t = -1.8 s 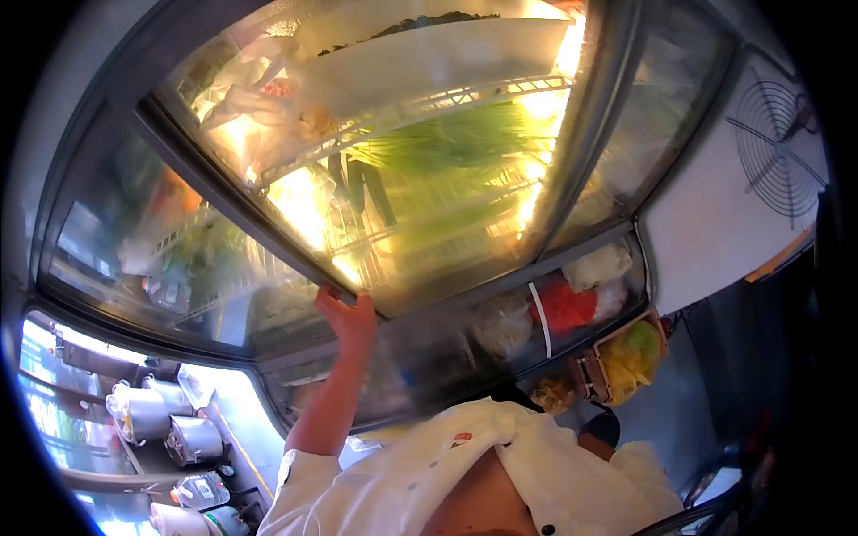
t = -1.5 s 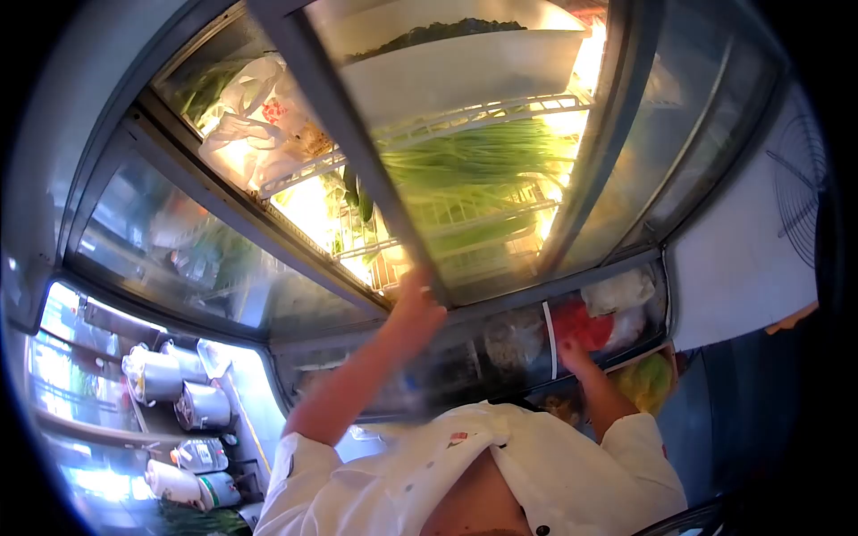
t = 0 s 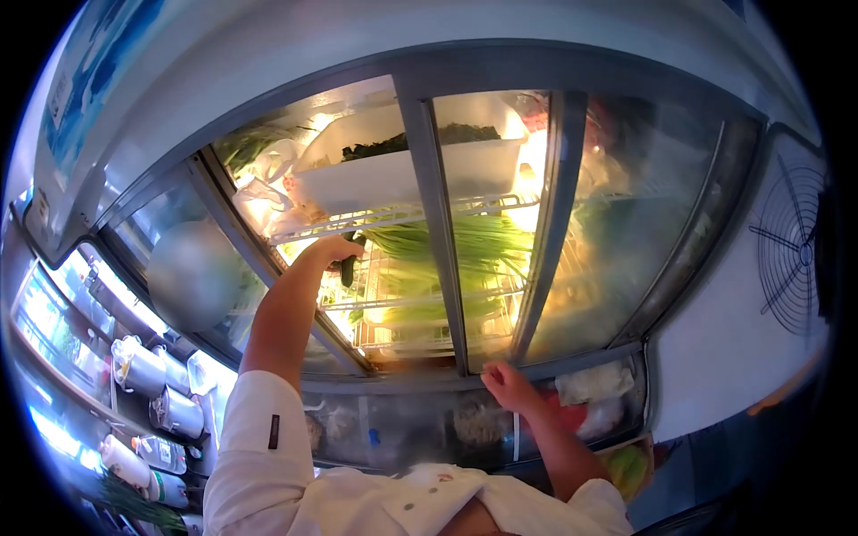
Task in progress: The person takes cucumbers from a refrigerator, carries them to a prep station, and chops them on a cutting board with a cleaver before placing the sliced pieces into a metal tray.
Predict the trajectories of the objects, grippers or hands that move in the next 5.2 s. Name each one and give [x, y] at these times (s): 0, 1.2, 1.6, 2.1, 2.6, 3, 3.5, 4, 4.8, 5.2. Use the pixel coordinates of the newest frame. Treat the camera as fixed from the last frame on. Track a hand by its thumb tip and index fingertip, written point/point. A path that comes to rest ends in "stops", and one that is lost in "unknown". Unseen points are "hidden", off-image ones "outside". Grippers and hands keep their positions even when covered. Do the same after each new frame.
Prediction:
sliding glass refrigerator door: [550, 228] [470, 228] [438, 227] [448, 250] [448, 250] [448, 250] hidden hidden hidden hidden
bunch of three cucumbers: [350, 257] [270, 399] [258, 454] [254, 511] outside hidden hidden hidden hidden hidden
left hand: [362, 252]/[352, 259] [273, 420]/[303, 413] [264, 473]/[287, 462] [296, 532]/[273, 514] outside unknown
right hand: [485, 378]/[489, 370] [328, 348]/[353, 348] [316, 370]/[331, 360] [271, 531]/[273, 522] outside unknown

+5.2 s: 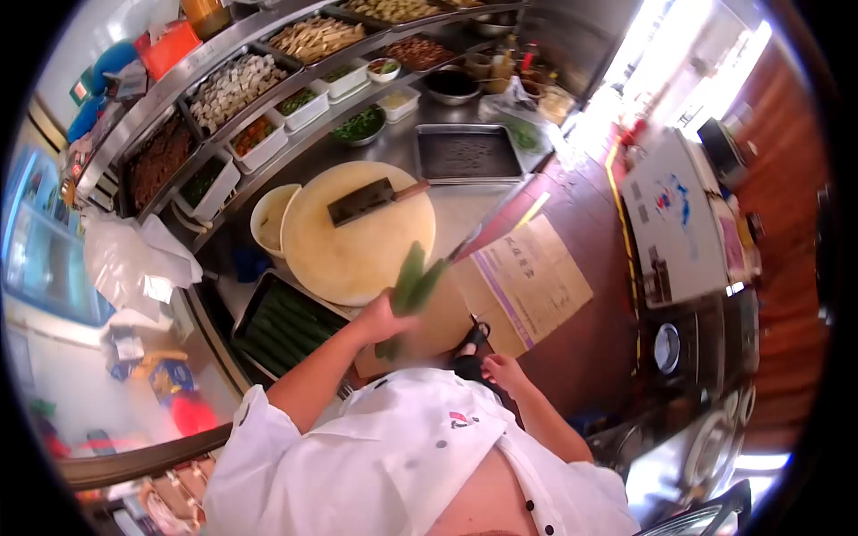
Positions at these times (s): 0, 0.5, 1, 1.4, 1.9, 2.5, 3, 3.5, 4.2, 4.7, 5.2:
bunch of three cucumbers: [409, 295] [371, 316] [355, 282] [354, 246] [361, 242] [377, 234] [369, 236] [366, 239] [367, 239] [336, 245] [336, 251]
cleaver with wooden handle: [367, 201] [367, 201] [368, 202] [397, 196] [401, 185] [399, 183] [376, 182] [369, 185] [360, 201] [403, 168] [437, 194]
left hand: [414, 322]/[403, 299] [394, 311]/[375, 312] [371, 275]/[359, 278] [358, 241]/[334, 243] [355, 237]/[332, 233] [392, 227]/[355, 223] [380, 233]/[345, 223] [378, 239]/[346, 227] [378, 238]/[346, 227] [351, 233]/[321, 224] [386, 209]/[378, 202]
right hand: [483, 358]/[480, 360] [419, 213]/[401, 199] [409, 212]/[389, 202] [441, 215]/[427, 199] [433, 199]/[441, 199] [429, 197]/[436, 196] [406, 191]/[415, 189] [401, 194]/[409, 192] [396, 210]/[402, 209] [434, 188]/[444, 191] [463, 213]/[469, 218]

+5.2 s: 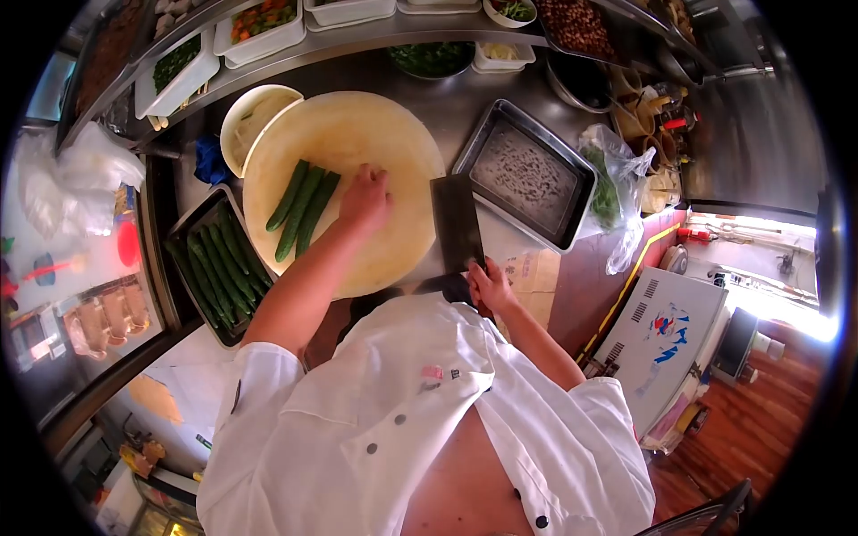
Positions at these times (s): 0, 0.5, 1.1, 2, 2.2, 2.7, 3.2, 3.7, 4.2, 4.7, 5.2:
cleaver with wooden handle: [457, 225] [426, 223] [391, 203] [309, 153] [370, 162] [436, 208] [418, 204] [421, 207] [417, 209] [429, 197] [424, 180]
cut cucumber ends: [375, 180] [346, 216] [326, 279] [298, 293] [262, 193] [257, 108] stops
bunch of three long cucumbers: hidden hidden hidden [188, 284] [188, 284] [188, 284] [188, 284] [190, 280] [189, 278] [316, 282] [378, 220]
left hand: [387, 196]/[383, 180] [355, 225]/[353, 207] [317, 276]/[320, 268] [268, 295]/[275, 286] [233, 197]/[241, 191] [215, 227]/[210, 225] [230, 300]/[194, 307] [228, 307]/[197, 302] [219, 312]/[209, 304] [374, 301]/[357, 296] [413, 247]/[384, 247]
right hand: [470, 264]/[472, 273] [446, 259]/[450, 268] [417, 239]/[422, 247] [356, 174]/[351, 151] [405, 203]/[408, 186] [458, 253]/[465, 259] [446, 245]/[454, 246] [444, 245]/[453, 247] [439, 248]/[452, 252] [459, 229]/[470, 233] [459, 209]/[466, 205]

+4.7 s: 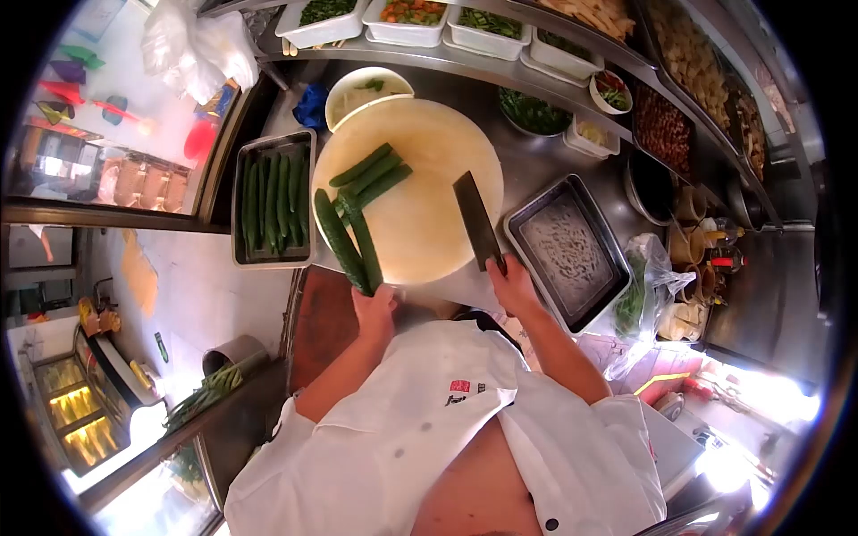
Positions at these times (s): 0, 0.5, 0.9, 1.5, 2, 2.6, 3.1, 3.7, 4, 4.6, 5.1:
bunch of three cucumbers: [371, 176] [371, 176] [368, 177] [386, 139] [401, 119] stops
cleaver with wooden handle: [477, 222] [480, 206] [470, 208] [508, 229] [518, 227] [477, 176] [455, 174] [450, 184] [439, 181] [438, 187] [462, 195]
bunch of three long cucumbers: [349, 241] [425, 223] [421, 233] [421, 233] [426, 238] [417, 194] [405, 194] [399, 200] [400, 200] [400, 201] [400, 133]
cut cucumber tips: hidden hidden hidden hidden hidden hidden hidden hidden hidden [446, 185] [472, 199]
left hand: [387, 284]/[375, 274] [444, 259]/[419, 248] [375, 193]/[355, 160] [393, 156]/[390, 114] [414, 254]/[443, 212] [424, 218]/[407, 170] [410, 216]/[397, 171] [402, 199]/[395, 171] [403, 200]/[395, 173] [400, 224]/[396, 176] [399, 158]/[402, 112]
right hand: [489, 261]/[497, 271] [497, 244]/[505, 245] [494, 250]/[503, 247] [510, 275]/[519, 283] [516, 271]/[522, 280] [482, 220]/[493, 224] [459, 224]/[470, 228] [455, 235]/[468, 240] [444, 236]/[456, 242] [441, 235]/[452, 239] [463, 240]/[472, 244]

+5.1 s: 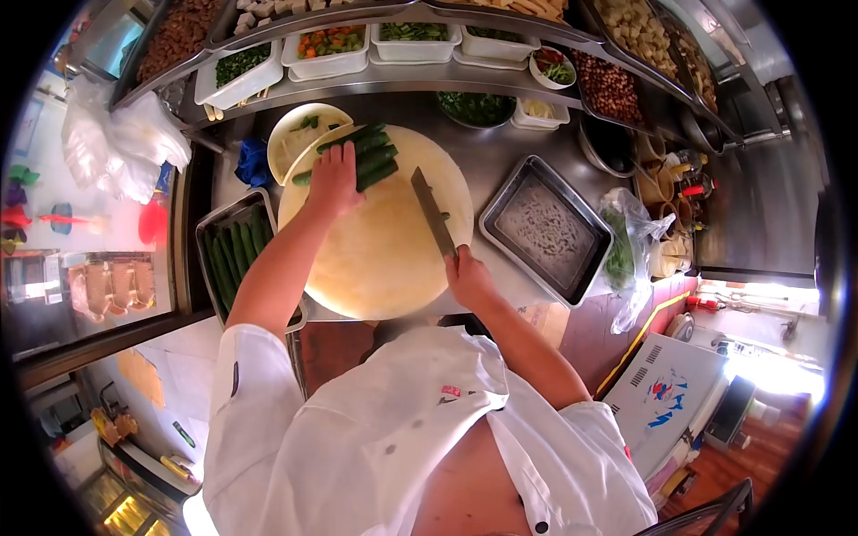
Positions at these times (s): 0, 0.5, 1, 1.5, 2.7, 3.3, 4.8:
cleaver with wooden handle: [433, 214] [435, 213] [430, 217] [425, 219] [433, 218] [420, 248] [387, 237]
dark green cucumber: hidden hidden hidden [218, 278] [312, 258] [309, 236] [309, 236]
dark green cucumber: hidden hidden hidden [226, 266] [325, 255] [336, 258] [336, 258]
left hand: [359, 196]/[349, 148] [356, 188]/[341, 138] [251, 269]/[222, 271] [269, 284]/[240, 282] [344, 292]/[307, 284] [322, 308]/[308, 296] [260, 300]/[251, 296]
right hand: [448, 259]/[458, 259] [449, 256]/[460, 256] [450, 255]/[461, 256] [447, 255]/[458, 252] [449, 253]/[459, 252] [449, 285]/[454, 272] [413, 284]/[421, 260]

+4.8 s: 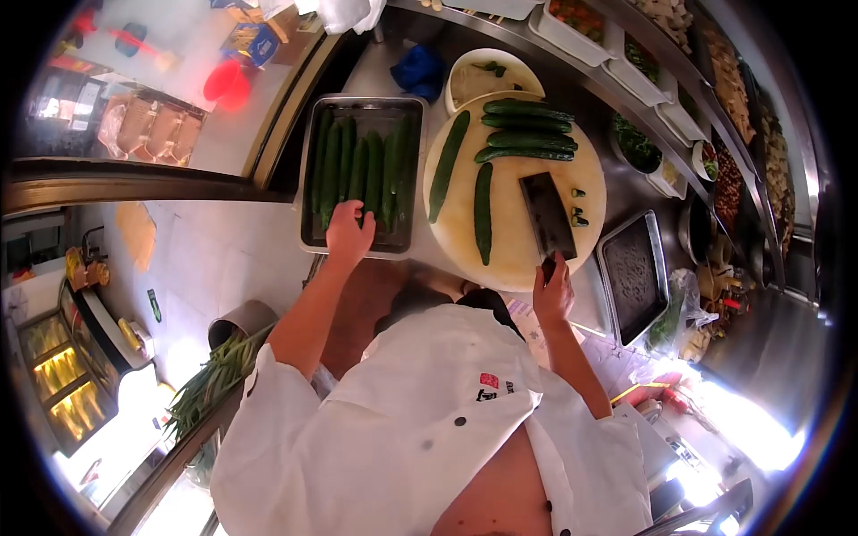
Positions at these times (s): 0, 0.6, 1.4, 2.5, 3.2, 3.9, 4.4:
dark green cucumber: [448, 163] [448, 163] [448, 163] [445, 216] [482, 243] [474, 249] [471, 245]
dark green cucumber: [320, 161] [320, 161] [318, 159] [457, 215] [498, 246] [489, 252] [489, 247]
left hand: [373, 212]/[363, 203] [403, 177]/[385, 173] [328, 199]/[312, 191] [419, 258]/[416, 247] [364, 218]/[347, 207] [392, 218]/[380, 213] [371, 246]/[371, 236]
right hand: [540, 269]/[559, 252] [539, 275]/[554, 252] [435, 187]/[464, 163] [451, 232]/[435, 212] [476, 257]/[474, 233] [466, 266]/[463, 242] [466, 261]/[462, 240]

